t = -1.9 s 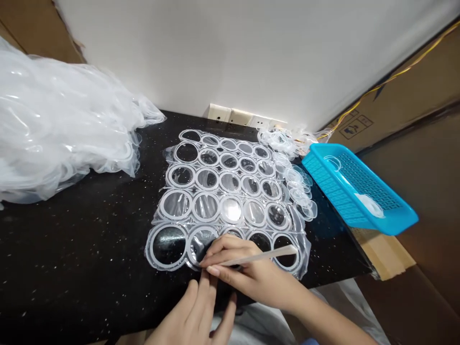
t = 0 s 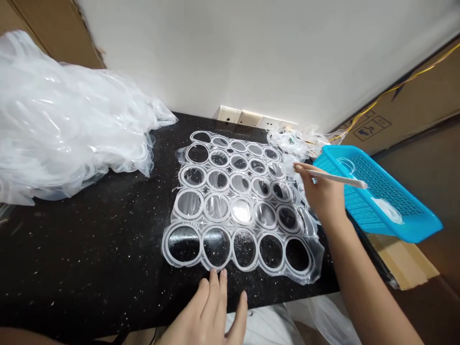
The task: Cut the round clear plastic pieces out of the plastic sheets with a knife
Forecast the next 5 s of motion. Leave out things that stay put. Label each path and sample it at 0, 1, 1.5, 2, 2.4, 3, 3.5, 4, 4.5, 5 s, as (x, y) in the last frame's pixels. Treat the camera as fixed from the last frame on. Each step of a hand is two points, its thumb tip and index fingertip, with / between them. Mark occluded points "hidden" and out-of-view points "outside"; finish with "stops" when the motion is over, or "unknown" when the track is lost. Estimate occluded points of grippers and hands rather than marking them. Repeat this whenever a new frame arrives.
knife with white handle: (333, 177) (221, 191) (222, 249) (219, 235) (219, 206) (234, 187) (343, 148) (301, 194) (259, 209) (263, 213)
round clear plastic piece: (189, 203) (189, 203) (189, 203) (189, 203) (189, 203) (195, 178) (308, 146) hidden hidden hidden
left hand: (233, 314)/(242, 292) (211, 263)/(218, 237) (201, 258)/(200, 236) (203, 249)/(206, 229) (207, 252)/(214, 230) (210, 259)/(222, 235) (210, 257)/(218, 232) (227, 265)/(235, 240) stops
right hand: (298, 169)/(292, 168) (193, 209)/(190, 214) (192, 226)/(184, 217) (191, 216)/(185, 212) (192, 215)/(185, 217) (208, 176)/(199, 171) (307, 144)/(300, 148) (256, 196)/(247, 197) (228, 217)/(218, 218) (228, 218)/(219, 220)

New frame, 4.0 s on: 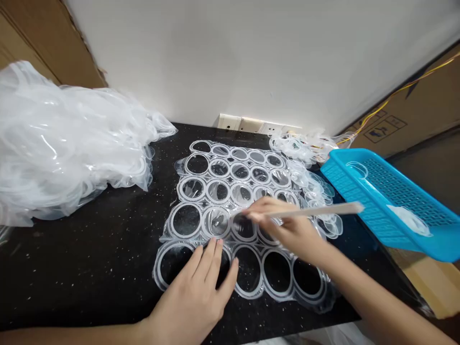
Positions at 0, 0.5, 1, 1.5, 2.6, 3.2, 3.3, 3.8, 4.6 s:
knife with white handle: (305, 212) (260, 227) (265, 232) (255, 289) (309, 212) (288, 226) (289, 227) (294, 278) (345, 203)
left hand: (228, 289)/(236, 260) (229, 287)/(235, 259) (230, 287)/(236, 259) (226, 280)/(231, 263) (267, 280)/(267, 257) (270, 289)/(267, 260) (271, 289)/(268, 259) (272, 283)/(264, 261) (301, 287)/(291, 259)
right hand: (256, 213)/(247, 214) (226, 236)/(216, 237) (227, 236)/(217, 238) (225, 245)/(214, 235) (272, 217)/(263, 221) (259, 234)/(252, 241) (260, 236)/(252, 242) (260, 240)/(246, 232) (307, 210)/(297, 215)

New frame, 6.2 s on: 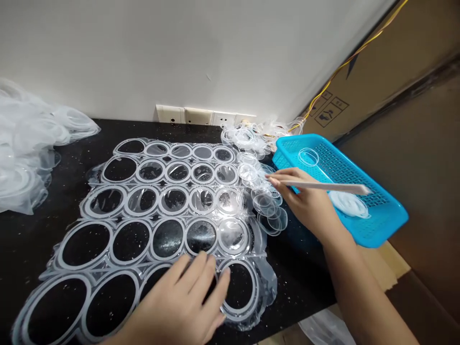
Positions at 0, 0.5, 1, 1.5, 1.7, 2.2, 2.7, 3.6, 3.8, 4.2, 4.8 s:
knife with white handle: (320, 186) (278, 230) (273, 301) (300, 195) (307, 179) (260, 188) (270, 212) (291, 168) (241, 180) (228, 184) (244, 199)
round clear plastic piece: (232, 236) (232, 236) (234, 234) (265, 171) (262, 175) hidden hidden hidden hidden hidden hidden
round clear plastic piece: (229, 201) (229, 201) (229, 201) (229, 201) (229, 201) (229, 201) (227, 199) (252, 161) hidden hidden hidden
round clear plastic piece: (203, 199) (203, 199) (203, 199) (203, 199) (203, 199) (203, 199) (203, 199) (203, 199) (203, 199) (203, 199) (206, 182)
left hand: (228, 306)/(227, 274) (250, 305)/(246, 274) (249, 304)/(243, 277) (251, 316)/(250, 278) (251, 290)/(251, 253) (248, 271)/(245, 233) (244, 268)/(242, 234) (237, 273)/(237, 234) (226, 275)/(225, 235) stops
right hand: (269, 184)/(262, 183) (246, 242)/(238, 250) (248, 269)/(233, 256) (273, 182)/(263, 178) (266, 177)/(259, 179) (238, 200)/(231, 205) (236, 214)/(227, 214) (257, 164)/(253, 167) (214, 193)/(211, 198) (205, 200)/(202, 205) (213, 188)/(204, 185)

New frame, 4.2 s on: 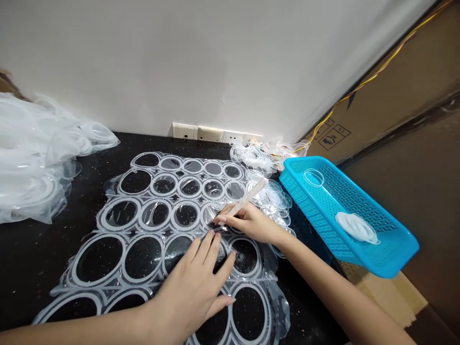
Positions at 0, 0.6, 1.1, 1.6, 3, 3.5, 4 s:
knife with white handle: (241, 203) (257, 219) (289, 179) (209, 196) (231, 198) (265, 166) (203, 186)
round clear plastic piece: (211, 215) (216, 199) (259, 185) hidden hidden hidden hidden
round clear plastic piece: (186, 215) (186, 215) (186, 215) (186, 215) (196, 190) (253, 184) hidden
left hand: (236, 297)/(234, 253) (236, 300)/(235, 254) (228, 289)/(230, 253) (199, 283)/(201, 248) (201, 287)/(202, 248) (187, 279)/(191, 241) (170, 281)/(172, 243)
right hand: (218, 219)/(213, 223) (226, 206)/(216, 203) (267, 181)/(265, 185) (183, 215)/(185, 222) (206, 191)/(197, 186) (253, 178)/(258, 185) (172, 202)/(172, 205)

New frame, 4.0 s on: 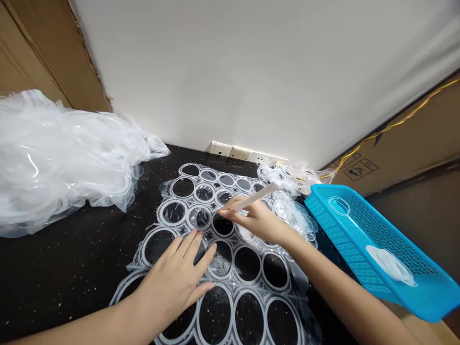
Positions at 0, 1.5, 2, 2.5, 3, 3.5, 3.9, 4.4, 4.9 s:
knife with white handle: (250, 200) (227, 249) (246, 176) (326, 203) (305, 264) (326, 202) (200, 192) (196, 199) (187, 238)
round clear plastic piece: (199, 218) (198, 216) (212, 185) (293, 200) hidden hidden hidden hidden hidden
left hand: (214, 279)/(214, 246) (212, 281)/(210, 247) (214, 284)/(215, 247) (198, 268)/(203, 236) (161, 261)/(181, 253) (175, 263)/(184, 239) (182, 269)/(185, 238) (183, 271)/(185, 236) (180, 282)/(184, 240)
right hand: (225, 209)/(221, 212) (200, 234)/(193, 230) (220, 179)/(215, 178) (300, 201)/(296, 203) (278, 240)/(267, 231) (285, 196)/(282, 197) (173, 209)/(175, 215) (171, 212)/(171, 216) (167, 222)/(163, 217)

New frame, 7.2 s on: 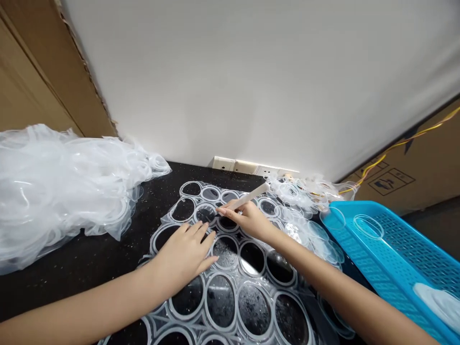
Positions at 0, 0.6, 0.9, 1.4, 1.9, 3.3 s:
knife with white handle: (243, 200) (231, 211) (228, 245) (283, 169) hidden (254, 244)
round clear plastic piece: (206, 215) (206, 215) (204, 212) (254, 170) hidden hidden
left hand: (215, 256)/(213, 233) (218, 264)/(215, 236) (219, 265)/(215, 242) (219, 273)/(217, 243) (239, 276)/(240, 246) (245, 284)/(239, 253)
right hand: (219, 210)/(216, 213) (207, 219)/(204, 221) (206, 225)/(200, 220) (259, 168)/(255, 170) unknown

